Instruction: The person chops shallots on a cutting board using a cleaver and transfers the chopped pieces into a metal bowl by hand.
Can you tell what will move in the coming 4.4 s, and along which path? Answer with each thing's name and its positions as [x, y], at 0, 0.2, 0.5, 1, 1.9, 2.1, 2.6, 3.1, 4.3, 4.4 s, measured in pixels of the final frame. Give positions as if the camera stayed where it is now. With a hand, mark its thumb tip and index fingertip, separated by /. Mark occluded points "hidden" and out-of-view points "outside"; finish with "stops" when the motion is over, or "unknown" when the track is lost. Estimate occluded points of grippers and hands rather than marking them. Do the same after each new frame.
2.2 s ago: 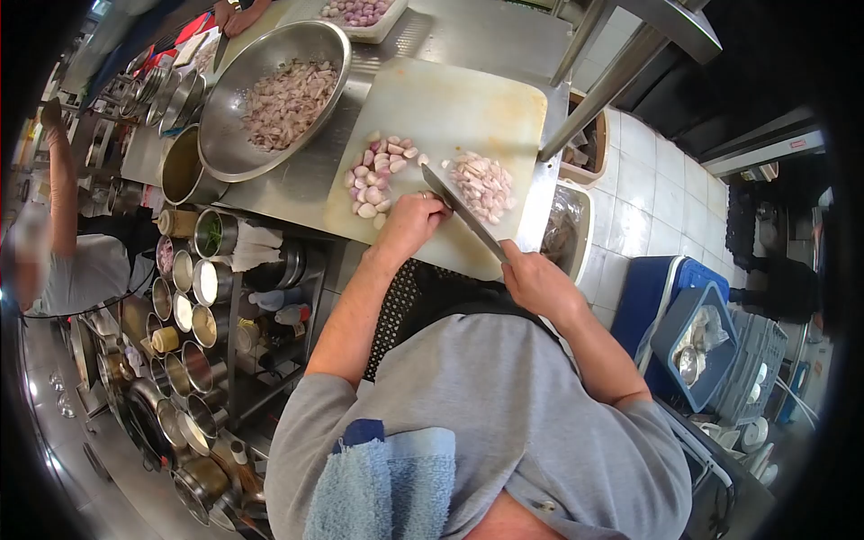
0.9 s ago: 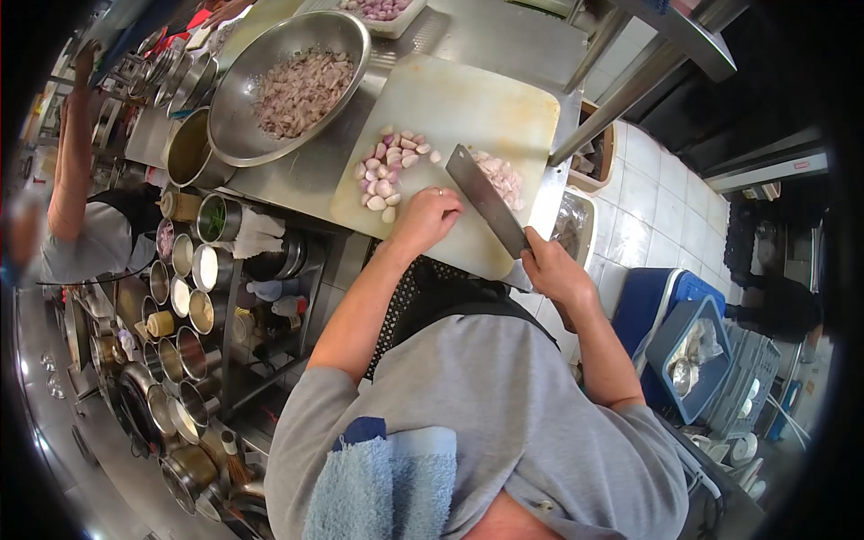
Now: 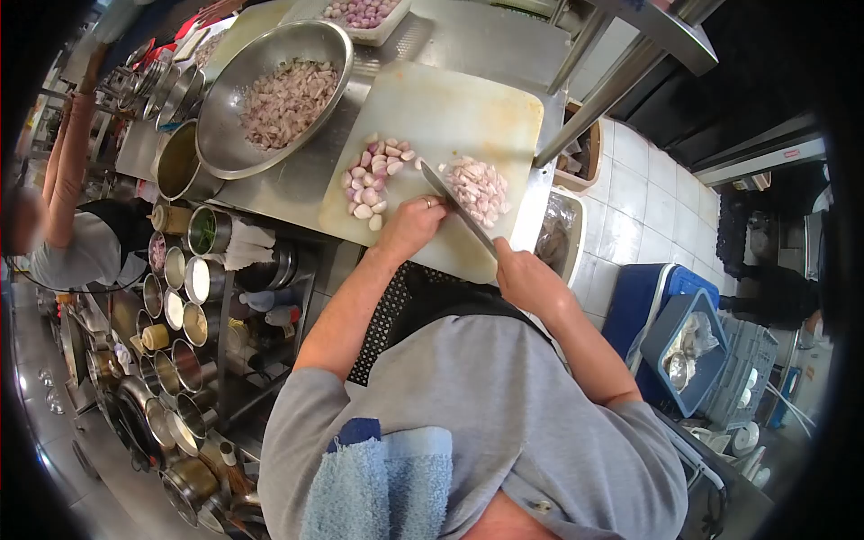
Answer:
cleaver with wooden handle: [463, 215] [465, 216] [465, 217] [461, 209] [488, 211] [479, 219] [462, 222] stops
peeled shallot piece: [419, 163] [419, 163] [419, 163] [419, 163] [426, 195] [436, 220] [445, 215] stops
left hand: [439, 217]/[450, 209] [438, 217]/[449, 209] [441, 216]/[448, 210] [441, 216]/[447, 211] [434, 198]/[435, 195] [429, 217]/[429, 214] [442, 221]/[448, 217] [438, 222]/[445, 215] stops

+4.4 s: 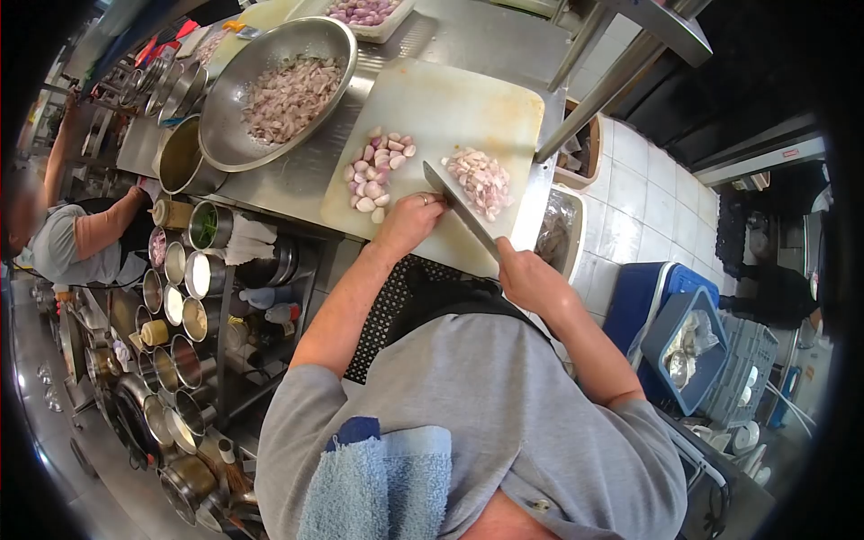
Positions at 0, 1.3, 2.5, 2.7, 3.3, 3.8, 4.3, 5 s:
left hand: [435, 214]/[448, 206] [419, 198]/[427, 189] [445, 208]/[450, 203] [445, 210]/[452, 204] [444, 211]/[450, 204] [448, 211]/[447, 206] [450, 215]/[450, 211] [437, 217]/[446, 209]
right hand: [504, 265]/[506, 254] [518, 259]/[520, 246] [511, 269]/[514, 257] [506, 257]/[509, 245] [502, 255]/[504, 245] [501, 246]/[505, 233] [506, 252]/[512, 243] [500, 259]/[504, 248]

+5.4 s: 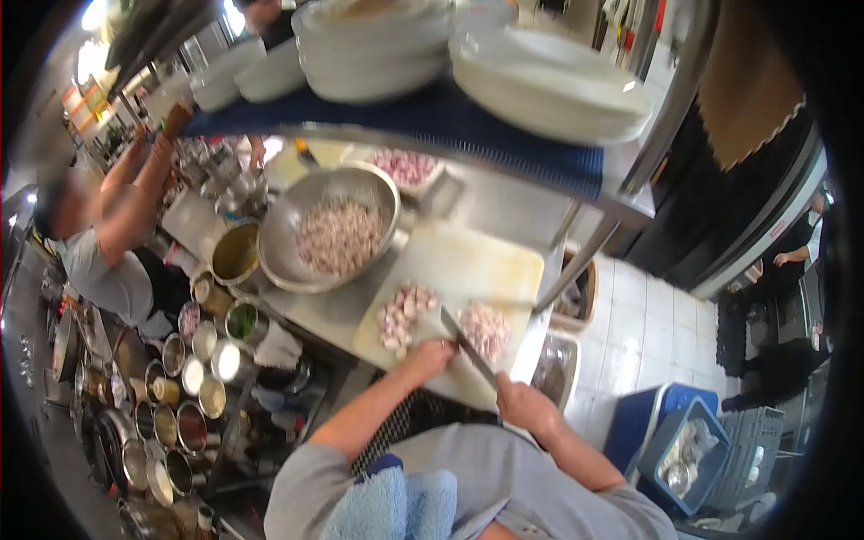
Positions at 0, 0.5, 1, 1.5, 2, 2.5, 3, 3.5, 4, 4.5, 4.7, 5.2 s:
left hand: [448, 357]/[452, 355] [450, 355]/[456, 350] [438, 350]/[444, 344] [411, 343]/[412, 342] [461, 369]/[465, 361] [460, 361]/[463, 359] stops

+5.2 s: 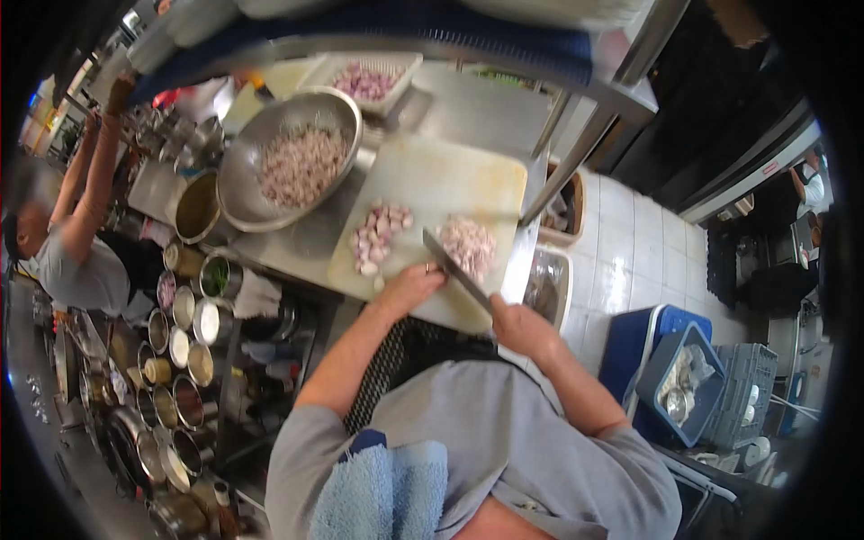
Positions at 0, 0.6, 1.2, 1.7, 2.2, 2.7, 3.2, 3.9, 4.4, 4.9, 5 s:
cleaver with wooden handle: [462, 277] [456, 277] [458, 275] [461, 279] [463, 257] [467, 270] [457, 278] [455, 275] [453, 276] [462, 268] [461, 268]
peeled shallot piece: [378, 283] [378, 283] [378, 283] [378, 283] [378, 283] [410, 289] [432, 274] [441, 276] [440, 277] [435, 268] [434, 266]
left hand: [438, 285]/[442, 281] [437, 282]/[444, 277] [437, 282]/[443, 276] [436, 282]/[442, 276] [427, 279]/[432, 271] [415, 292]/[413, 284] [433, 280]/[435, 276] stops
right hand: [497, 318]/[500, 309] [491, 320]/[493, 310] [490, 319]/[494, 308] [496, 323]/[500, 313] [496, 302]/[499, 290] [502, 309]/[506, 304] [491, 324]/[495, 310] [491, 317]/[494, 308] [489, 317]/[491, 307] [496, 308]/[501, 299] [495, 308]/[500, 298]

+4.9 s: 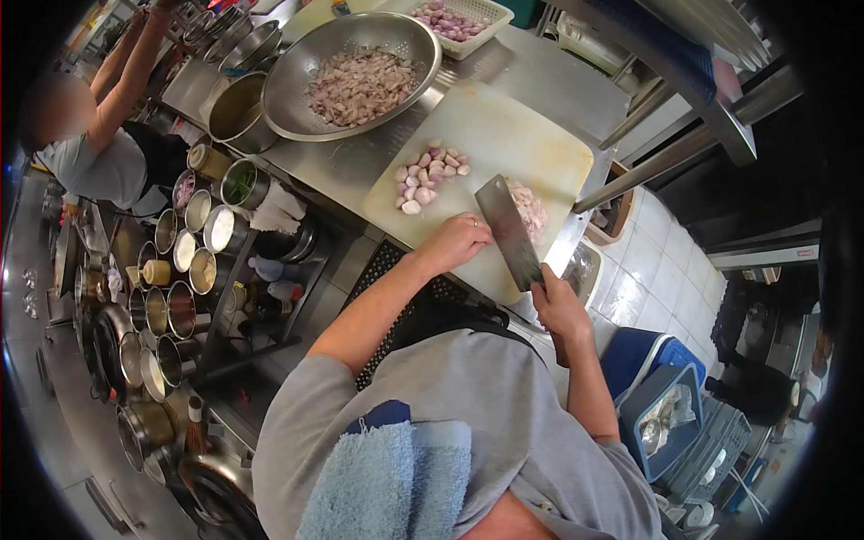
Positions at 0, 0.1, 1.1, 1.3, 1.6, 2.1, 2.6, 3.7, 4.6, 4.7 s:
cleaver with wooden handle: [510, 235] [509, 234] [502, 240] [501, 237] [500, 236] [499, 225] [521, 257] [566, 255] [568, 236] [568, 240]
left hand: [484, 243]/[487, 240] [481, 240]/[484, 237] [477, 239]/[484, 235] [478, 239]/[484, 235] [478, 239]/[484, 235] [478, 237]/[485, 234] [490, 216]/[498, 198] [504, 228]/[513, 197] [521, 250]/[518, 174] [521, 250]/[519, 175]
right hand: [534, 286]/[540, 279] [533, 286]/[539, 277] [527, 293]/[531, 286] [524, 291]/[530, 282] [524, 291]/[530, 281] [526, 276]/[531, 268] [565, 290]/[553, 263] [615, 294]/[614, 280] [579, 277]/[576, 284] [578, 280]/[575, 289]

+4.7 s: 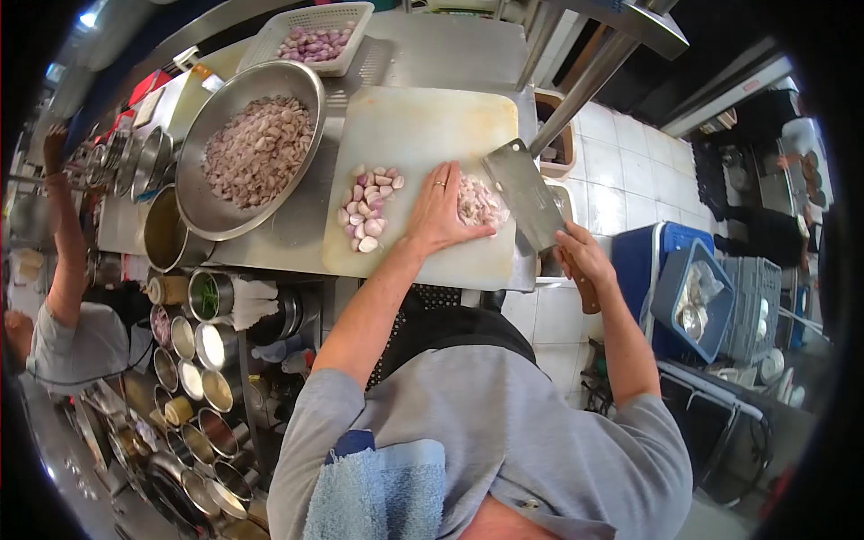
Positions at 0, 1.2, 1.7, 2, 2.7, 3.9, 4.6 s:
cleaver with wooden handle: [528, 198] [493, 212] [433, 137] [267, 127] [255, 124] [505, 174] [505, 186]
pile of chopped shallots: [479, 202] [469, 177] [414, 114] [261, 98] hidden hidden hidden
left hand: [489, 232]/[452, 162] [494, 189]/[475, 166] [434, 133]/[404, 104] [258, 106]/[238, 98] [225, 110]/[231, 98] [229, 124]/[232, 117] [235, 129]/[229, 120]
right hand: [556, 232]/[557, 241] [493, 245]/[494, 255] [440, 204]/[437, 212] [281, 161]/[286, 169] [269, 143]/[278, 152] [525, 222]/[526, 228] [530, 235]/[538, 234]

